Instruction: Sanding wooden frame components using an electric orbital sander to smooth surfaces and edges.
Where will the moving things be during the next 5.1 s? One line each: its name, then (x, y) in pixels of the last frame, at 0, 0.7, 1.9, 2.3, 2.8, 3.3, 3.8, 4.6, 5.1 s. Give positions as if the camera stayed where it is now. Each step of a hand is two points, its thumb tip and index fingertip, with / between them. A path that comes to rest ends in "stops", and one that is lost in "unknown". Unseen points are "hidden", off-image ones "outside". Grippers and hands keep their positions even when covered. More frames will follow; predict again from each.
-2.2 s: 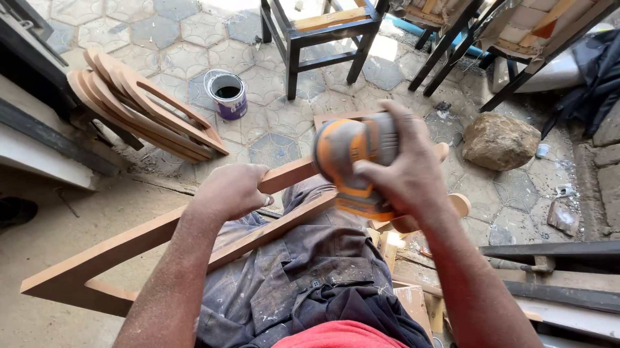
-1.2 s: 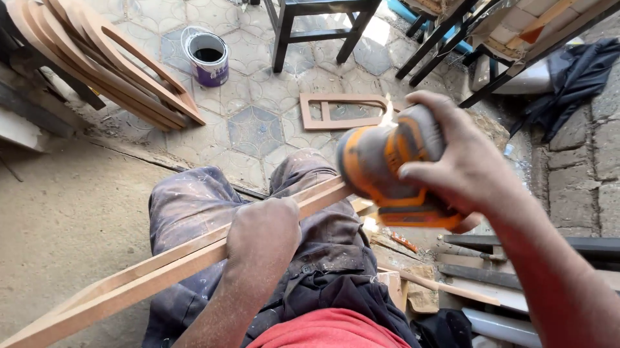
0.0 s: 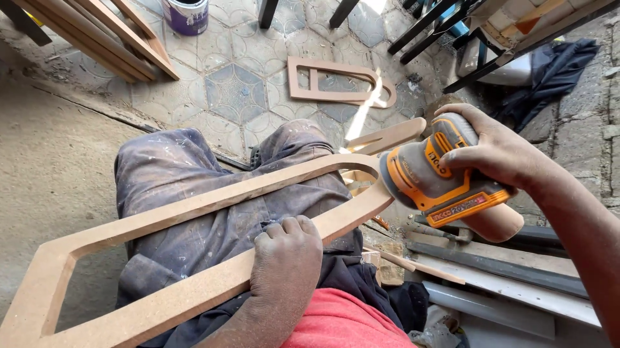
orange and grey orbital sander: (441, 176) (452, 176) (445, 190) (391, 219) (450, 177) (410, 192) (442, 182) (404, 173) (439, 160)
long arched wooden frame: (199, 246) (210, 224) (215, 221) (216, 215) (233, 206) (238, 202) (231, 206) (193, 225) (200, 220)
left hand: (301, 235)/(287, 223) (283, 219)/(271, 213) (279, 216)/(270, 213) (279, 215)/(268, 213) (271, 211)/(261, 207) (276, 217)/(265, 206) (279, 209)/(272, 208) (286, 210)/(278, 208) (284, 209)/(275, 206)
right hand: (450, 164)/(439, 114) (467, 175)/(479, 115) (459, 197)/(484, 132) (391, 257)/(422, 170) (472, 173)/(480, 126) (420, 183)/(418, 145) (453, 175)/(457, 132) (415, 187)/(438, 97) (455, 158)/(472, 99)

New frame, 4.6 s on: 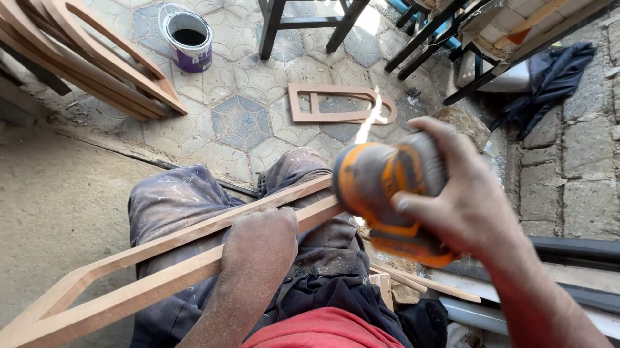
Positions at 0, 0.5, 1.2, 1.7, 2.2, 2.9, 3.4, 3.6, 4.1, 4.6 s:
orange and grey orbital sander: (392, 193) (427, 178) (362, 208) (431, 181) (409, 189) (434, 166) (345, 139) (396, 135) (331, 145) (379, 146)
long arched wooden frame: (194, 253) (201, 248) (191, 252) (205, 247) (222, 223) (206, 223) (173, 190) (174, 185) (165, 186) (167, 182)
left hand: (284, 233)/(276, 232) (281, 233)/(273, 230) (302, 237)/(271, 232) (275, 232)/(268, 231) (258, 224)/(244, 222) (259, 211)/(249, 211) (235, 166)/(224, 162) (231, 162)/(232, 160) (236, 159)/(235, 157) (229, 167)/(224, 159)
right hand: (403, 207)/(418, 120) (442, 176)/(454, 119) (370, 237)/(383, 149) (444, 178)/(454, 120) (430, 182)/(420, 151) (452, 161)/(447, 107) (341, 155)/(379, 75) (400, 129)/(436, 85) (314, 159)/(355, 83) (390, 129)/(422, 110)

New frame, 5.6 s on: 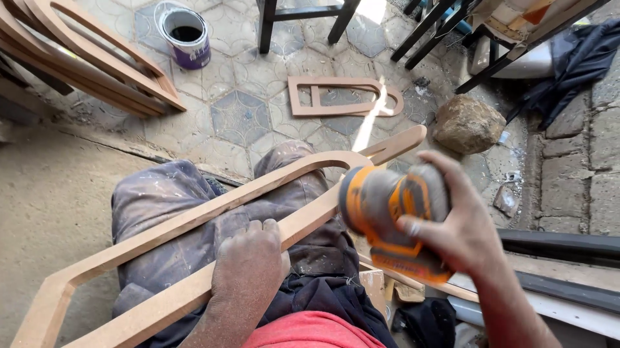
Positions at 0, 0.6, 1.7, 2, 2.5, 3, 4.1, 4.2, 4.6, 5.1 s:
orange and grey orbital sander: (397, 215) (400, 182) (399, 190) (419, 171) (409, 176) (321, 181) (370, 135) (339, 130) (337, 135) (397, 133)
long arched wooden frame: (194, 251) (196, 251) (185, 250) (188, 245) (174, 247) (178, 229) (156, 219) (147, 224) (159, 203) (188, 191)
left hand: (276, 249)/(263, 239) (275, 269)/(270, 251) (254, 247)/(254, 241) (251, 249)/(253, 244) (239, 234)/(246, 230) (215, 213)/(223, 216) (236, 187)/(228, 186) (232, 181)/(227, 178) (167, 196)/(154, 195) (212, 178)/(182, 181)
right hand: (399, 228)/(421, 154) (411, 184)/(394, 129) (407, 200)/(426, 117) (437, 165)/(443, 116) (418, 173)/(433, 110) (312, 208)/(351, 124) (361, 129)/(380, 59) (325, 129)/(341, 45) (321, 132)/(331, 48) (401, 127)/(405, 60)

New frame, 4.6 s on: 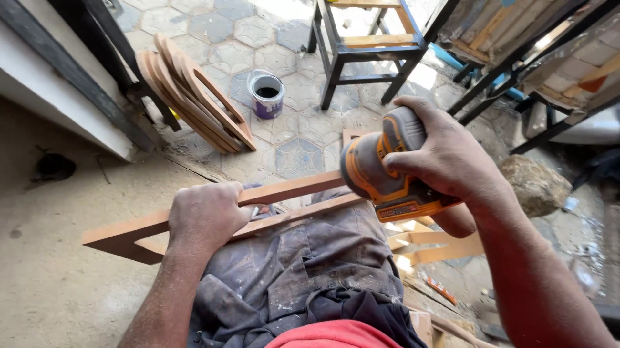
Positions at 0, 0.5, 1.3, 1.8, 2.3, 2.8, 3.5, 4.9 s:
orange and grey orbital sander: (392, 169) (443, 174) (477, 169) (490, 175) (411, 156) (406, 157) (361, 160) (391, 146)
long arched wooden frame: (237, 213) (259, 207) (270, 205) (268, 205) (258, 211) (251, 225) (253, 220) (274, 180)
left hand: (245, 207)/(235, 206) (279, 198)/(256, 198) (280, 206)/(252, 202) (281, 206)/(255, 202) (282, 207)/(256, 206) (293, 220)/(252, 228) (309, 216)/(258, 221) (282, 145)/(256, 163)
right hand: (380, 165)/(392, 104) (447, 168)/(452, 117) (477, 158)/(482, 112) (494, 161)/(505, 120) (404, 146)/(406, 91) (387, 139)/(379, 110) (334, 147)/(320, 118) (384, 136)/(423, 95)

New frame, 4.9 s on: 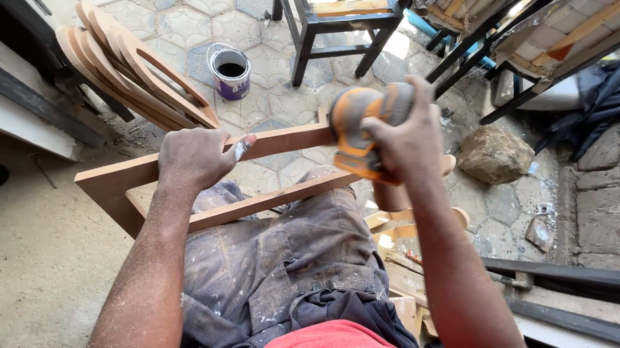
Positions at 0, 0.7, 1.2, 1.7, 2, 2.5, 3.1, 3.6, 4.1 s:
orange and grey orbital sander: (370, 133) (350, 134) (376, 123) (346, 122) (348, 130) (420, 124) (346, 163) (431, 196) (355, 229)
long arched wooden frame: (242, 176) (233, 181) (233, 184) (233, 186) (232, 188) (245, 186) (244, 219) (262, 228) (250, 229)
left hand: (248, 137)/(221, 157) (256, 166)/(216, 157) (265, 169)/(214, 168) (261, 174)/(219, 177) (264, 178)/(212, 183) (273, 182)/(216, 184) (264, 212)/(219, 225) (263, 244)/(246, 247) (288, 231)/(241, 237)
right hand: (362, 123)/(404, 75) (343, 125)/(364, 56) (359, 107)/(364, 53) (325, 109)/(327, 42) (328, 117)/(333, 49) (415, 103)/(426, 60) (319, 151)/(312, 109) (422, 179)/(415, 135) (356, 249)/(345, 150)

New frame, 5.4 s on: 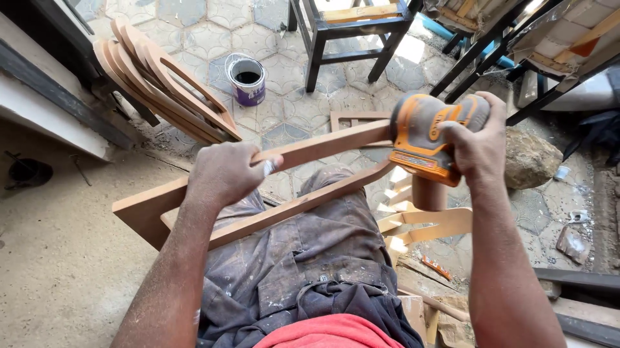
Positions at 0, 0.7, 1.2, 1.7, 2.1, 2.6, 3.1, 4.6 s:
orange and grey orbital sander: (431, 137) (427, 145) (405, 151) (397, 146) (379, 146) (377, 145) (408, 144) (405, 176)
long arched wooden frame: (266, 182) (285, 185) (283, 185) (290, 193) (286, 197) (286, 200) (289, 195) (305, 216)
left hand: (268, 157)/(255, 177) (284, 183)/(238, 180) (275, 185)/(232, 183) (285, 200)/(247, 200) (279, 204)/(242, 203) (289, 209)/(246, 205) (284, 204)/(241, 205) (288, 225)/(251, 219)
right hand: (433, 123)/(473, 91) (425, 137)/(455, 77) (407, 145)/(427, 80) (388, 133)/(390, 67) (369, 143)/(367, 69) (375, 148)/(363, 67) (403, 144)/(403, 66) (396, 161)/(367, 119)

